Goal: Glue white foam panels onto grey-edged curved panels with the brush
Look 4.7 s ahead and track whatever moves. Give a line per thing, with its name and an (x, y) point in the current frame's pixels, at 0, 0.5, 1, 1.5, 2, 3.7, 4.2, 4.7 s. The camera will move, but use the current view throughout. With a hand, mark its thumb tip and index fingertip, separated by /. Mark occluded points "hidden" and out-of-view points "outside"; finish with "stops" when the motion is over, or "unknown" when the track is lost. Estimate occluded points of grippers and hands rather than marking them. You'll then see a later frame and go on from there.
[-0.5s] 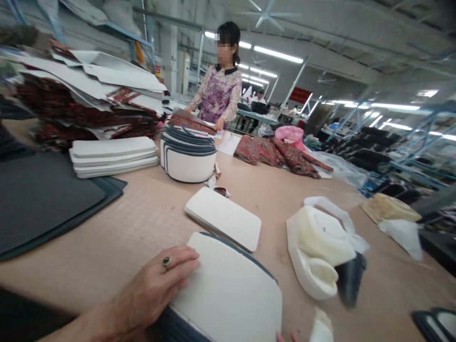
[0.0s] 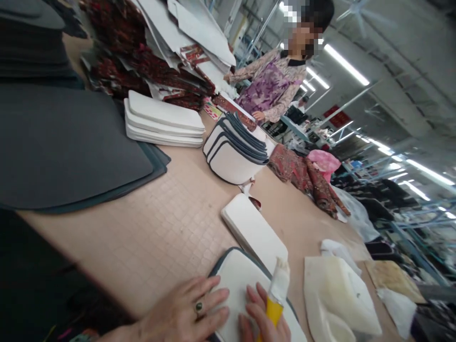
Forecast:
yellow-handled glue brush: hidden (274, 299) (278, 333) (277, 333) outside hidden hidden outside
white foam panel: (242, 290) (247, 279) (245, 313) (245, 316) (247, 318) hidden hidden hidden
grey-edged curved white panel: (234, 166) (234, 166) (234, 166) (234, 166) (234, 166) (234, 167) (236, 162) (364, 335)
left hand: outside/(231, 315) (234, 316)/(244, 313) (221, 313)/(245, 300) (238, 310)/(253, 274) (234, 296)/(249, 266) (220, 153)/(226, 138) (238, 149)/(235, 147) (351, 193)/(335, 180)

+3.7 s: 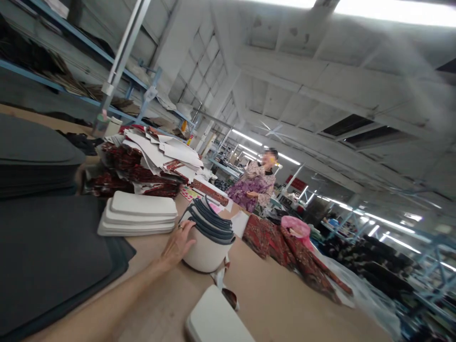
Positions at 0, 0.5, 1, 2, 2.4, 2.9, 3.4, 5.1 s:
grey-edged curved white panel: (205, 254) (204, 250) outside outside outside stops
dark blue-grey curved panel: hidden hidden (179, 302) (179, 302) (176, 272) (189, 179) (177, 211) (177, 211)
left hand: (192, 240)/(197, 225) (204, 236)/(202, 235) (244, 276)/(244, 265) outside (189, 316)/(210, 296) (198, 211)/(210, 201) outside/(236, 323) unknown

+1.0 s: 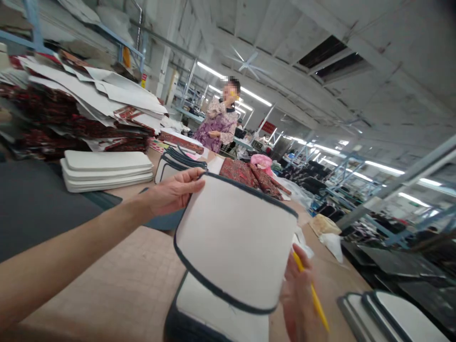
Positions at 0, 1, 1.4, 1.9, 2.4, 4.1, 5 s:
yellow-handled glue brush: (308, 285) hidden hidden hidden (247, 270) (337, 299) (322, 262)
grey-edged curved white panel: (234, 242) (226, 287) (213, 277) stops
dark blue-grey curved panel: (158, 211) (158, 211) (160, 203) (146, 124) (146, 161) stops
left hand: (206, 183)/(207, 179) (204, 286)/(216, 270) (180, 225)/(193, 212) (165, 154)/(175, 144) (197, 242)/(213, 221) unknown

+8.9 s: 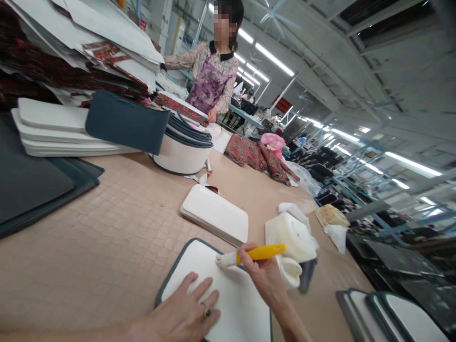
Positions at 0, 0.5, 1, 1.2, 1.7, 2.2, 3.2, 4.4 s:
yellow-handled glue brush: (252, 255) (312, 302) (231, 305) (215, 300) outside (375, 330) (253, 233) (263, 220)
white foam panel: (216, 213) (216, 213) (216, 213) (216, 213) (216, 213) (216, 213) (221, 214) (223, 207)
left hand: (199, 337)/(228, 323) (198, 331)/(223, 325) (198, 274)/(231, 262) (199, 278)/(229, 276) (199, 274)/(230, 265) (210, 234)/(227, 221) (196, 212)/(206, 206) (195, 205)/(206, 201)
right hand: (238, 249)/(236, 255) (298, 292)/(296, 297) (216, 301)/(212, 307) (198, 297)/(195, 305) outside (337, 303)/(323, 292) (247, 242)/(243, 226) (252, 223)/(254, 210)

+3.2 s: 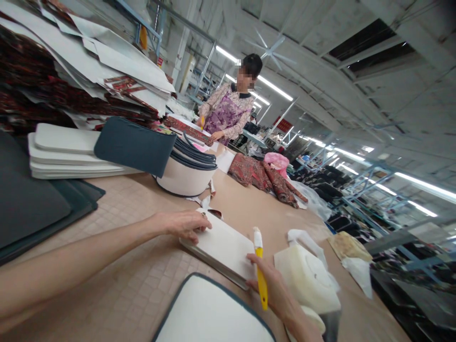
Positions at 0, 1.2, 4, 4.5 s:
yellow-handled glue brush: (260, 269) (271, 253) hidden outside
white foam panel: (223, 244) (226, 236) outside outside
left hand: (195, 241)/(207, 234) (195, 233)/(207, 228) outside/(190, 317) (175, 330)/(190, 295)
right hand: (253, 280)/(248, 259) (259, 256)/(260, 239) unknown

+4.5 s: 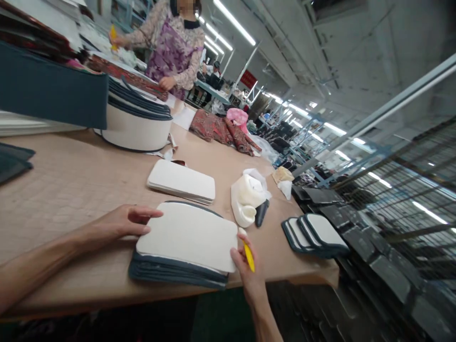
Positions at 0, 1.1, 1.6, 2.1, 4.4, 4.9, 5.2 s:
white foam panel: (190, 237) (190, 235) (191, 244) (189, 243) (194, 239) (171, 229) (165, 228)
left hand: (153, 228)/(162, 214) (160, 221)/(160, 212) (146, 238)/(163, 219) (152, 228)/(169, 221) (167, 202)/(171, 187) (145, 218)/(144, 201) (147, 229)/(143, 202)

